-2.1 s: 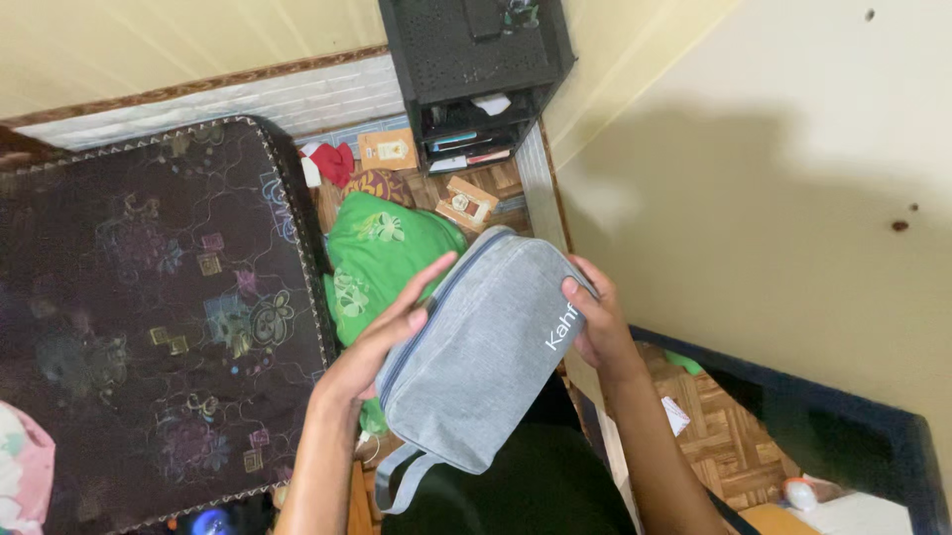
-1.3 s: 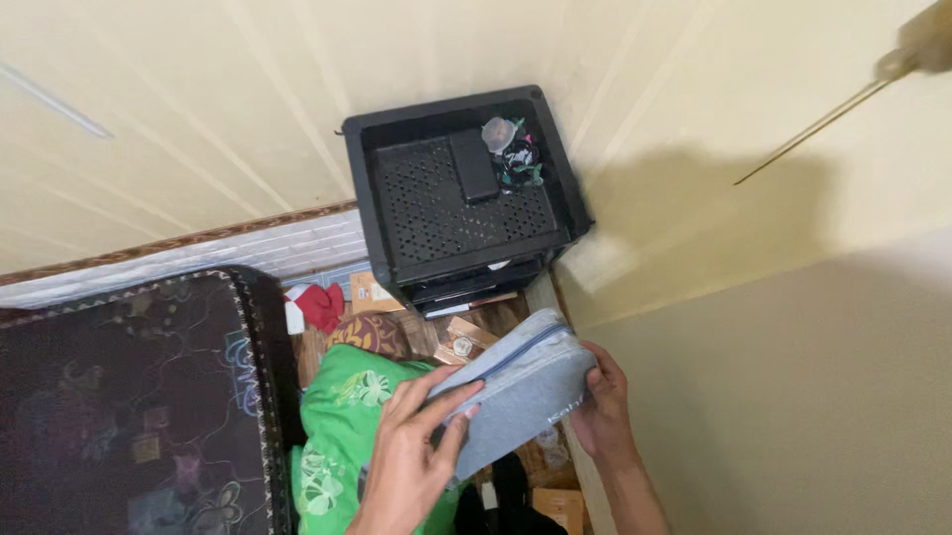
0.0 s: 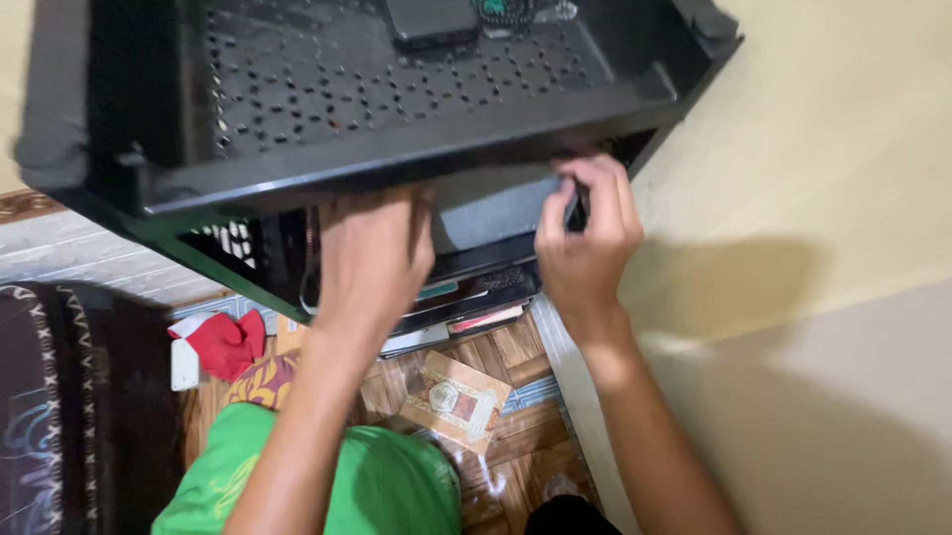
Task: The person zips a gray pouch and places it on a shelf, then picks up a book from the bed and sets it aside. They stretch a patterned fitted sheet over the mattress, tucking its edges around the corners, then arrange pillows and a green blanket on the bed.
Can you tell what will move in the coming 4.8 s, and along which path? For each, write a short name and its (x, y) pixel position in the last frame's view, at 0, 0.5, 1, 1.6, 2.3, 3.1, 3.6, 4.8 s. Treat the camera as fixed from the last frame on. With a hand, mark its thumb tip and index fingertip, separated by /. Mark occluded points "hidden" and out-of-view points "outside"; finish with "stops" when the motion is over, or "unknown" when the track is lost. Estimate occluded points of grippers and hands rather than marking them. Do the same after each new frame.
gray Kahf zip pouch: (464, 205) (452, 200) (449, 207) (442, 208) (440, 241) stops
left hand: (424, 204)/(421, 184) (455, 247)/(446, 192) (447, 260)/(419, 210) (444, 258)/(419, 208) (452, 293)/(420, 243) (464, 469)/(427, 395) unknown
right hand: (569, 187)/(567, 170) (489, 237)/(499, 200) (488, 245)/(500, 195) (452, 201)/(496, 160) (482, 298)/(506, 236) (542, 473)/(572, 366) unknown

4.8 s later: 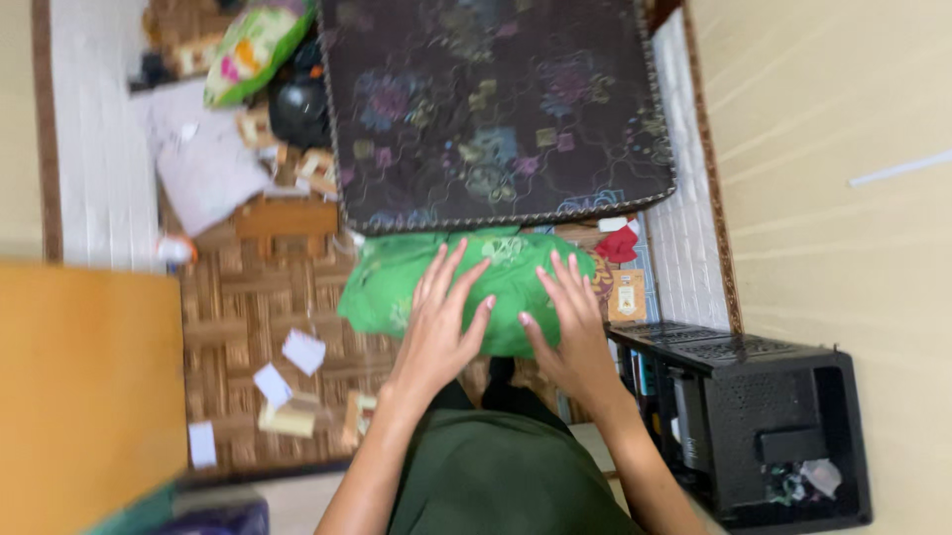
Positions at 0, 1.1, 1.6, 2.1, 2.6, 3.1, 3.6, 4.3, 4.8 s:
left hand: (489, 304)/(485, 260) (290, 299)/(267, 263) (154, 251)/(147, 213) (132, 195)/(127, 153) (204, 79)/(211, 43) outside outside outside outside
right hand: (524, 318)/(538, 269) (330, 307)/(312, 258) (203, 247)/(194, 195) (206, 198)/(202, 144) (281, 95)/(290, 45) outside outside outside outside

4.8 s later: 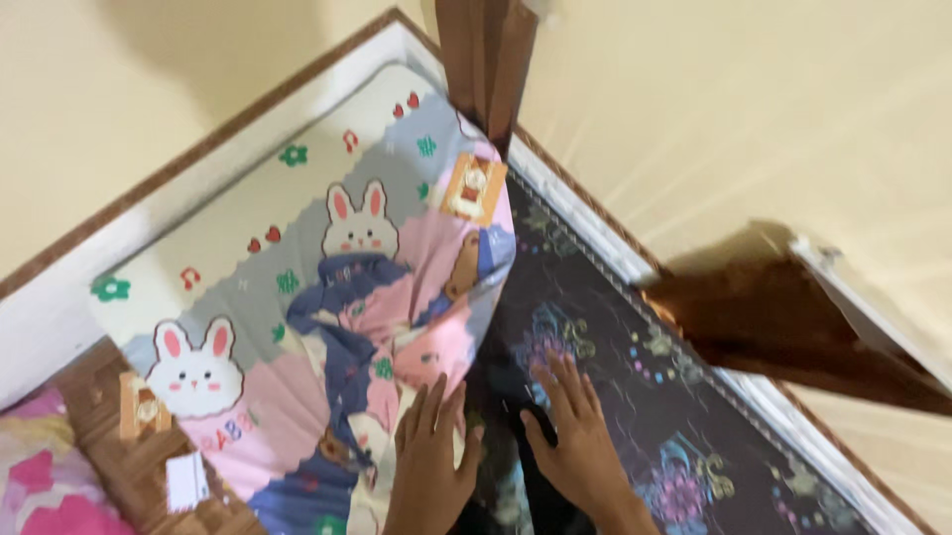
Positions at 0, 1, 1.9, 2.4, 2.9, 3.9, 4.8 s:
orange batik-patterned book: (473, 187) (473, 187) (484, 211) (489, 206) (496, 238) (526, 525) outside
left hand: (477, 429)/(456, 381) (460, 234)/(452, 214) (455, 225)/(455, 221) (456, 249)/(449, 238) (459, 267)/(453, 250) outside outside
right hand: (528, 416)/(538, 367) (479, 225)/(483, 222) (496, 254)/(495, 244) (531, 257)/(517, 239) (541, 254)/(536, 237) outside/(593, 517) outside

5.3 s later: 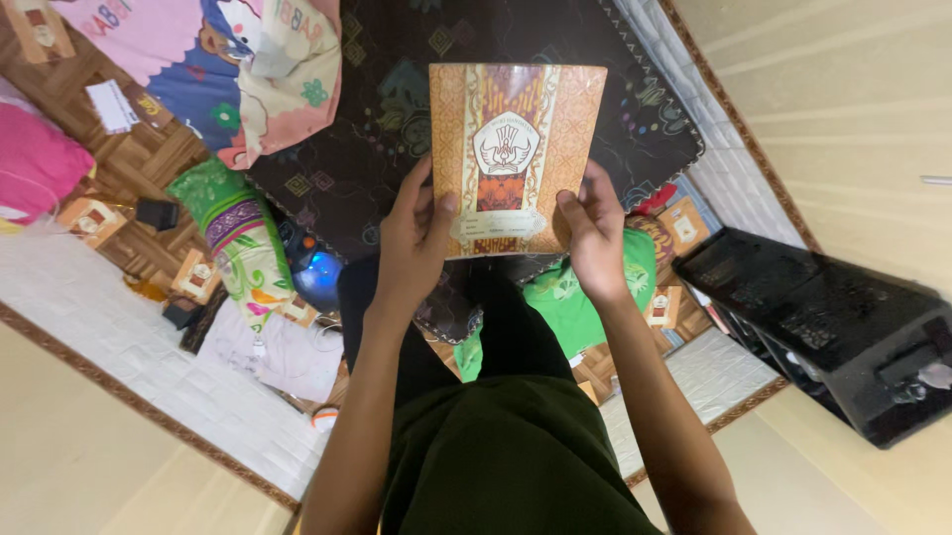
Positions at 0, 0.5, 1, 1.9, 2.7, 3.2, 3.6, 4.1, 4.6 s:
orange batik-patterned book: (510, 163) (529, 201) (512, 305) outside outside outside outside outside (735, 467)
left hand: (451, 200)/(435, 159) (467, 229)/(453, 189) (471, 297)/(459, 261) (528, 523)/(532, 493) outside outside outside outside/(708, 524) (681, 442)/(680, 417)
right hand: (564, 194)/(566, 158) (567, 232)/(572, 201) (558, 301)/(567, 269) (603, 534)/(621, 513) outside outside outside outside (701, 463)/(708, 449)

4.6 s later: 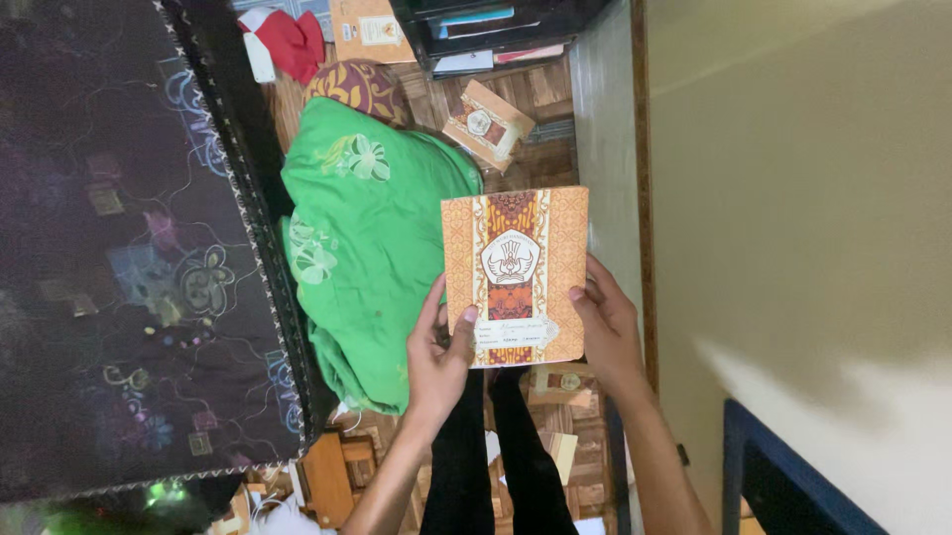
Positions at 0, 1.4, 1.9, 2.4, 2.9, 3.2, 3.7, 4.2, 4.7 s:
orange batik-patterned book: (515, 276) (480, 31) outside outside outside outside stops
left hand: (471, 313)/(446, 275) (492, 117)/(495, 88) (490, 88)/(475, 45) (487, 63)/(457, 19) (479, 68)/(450, 18) (479, 71)/(451, 18) (471, 117)/(452, 68) (467, 184)/(451, 129) (417, 348)/(377, 252)
right hand: (572, 291)/(574, 254) (522, 51)/(521, 23) (509, 36)/(523, 3) (506, 14)/(509, 5) (502, 34)/(503, 2) (500, 38)/(503, 1) (491, 113)/(500, 61) (500, 188)/(510, 133) (470, 338)/(471, 259)

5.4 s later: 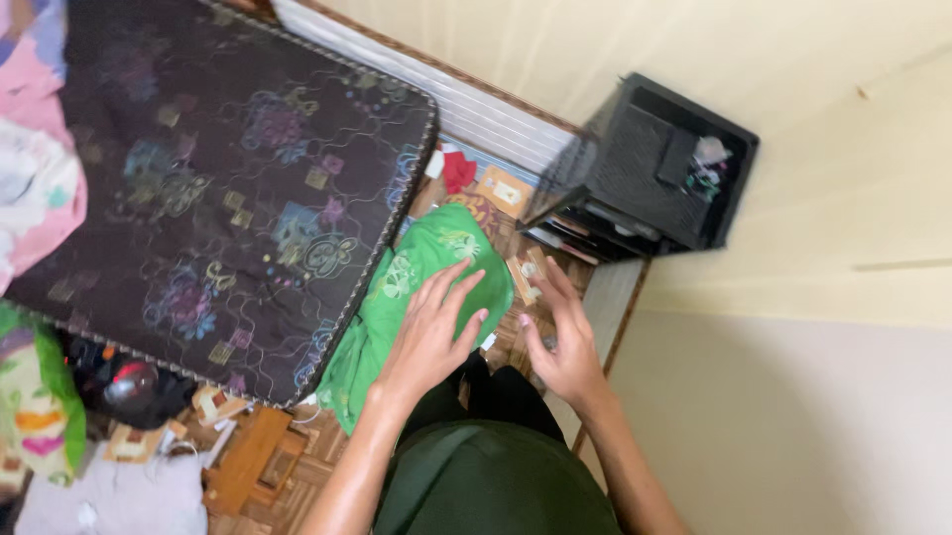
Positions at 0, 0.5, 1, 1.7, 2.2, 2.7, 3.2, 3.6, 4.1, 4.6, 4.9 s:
left hand: (483, 314)/(478, 269) (426, 345)/(408, 309) (336, 423)/(304, 395) outside outside outside outside outside outside outside (15, 161)/outside
right hand: (524, 316)/(534, 275) (464, 324)/(455, 284) (372, 390)/(341, 359) (80, 512)/(25, 493) outside outside outside outside outside outside outside

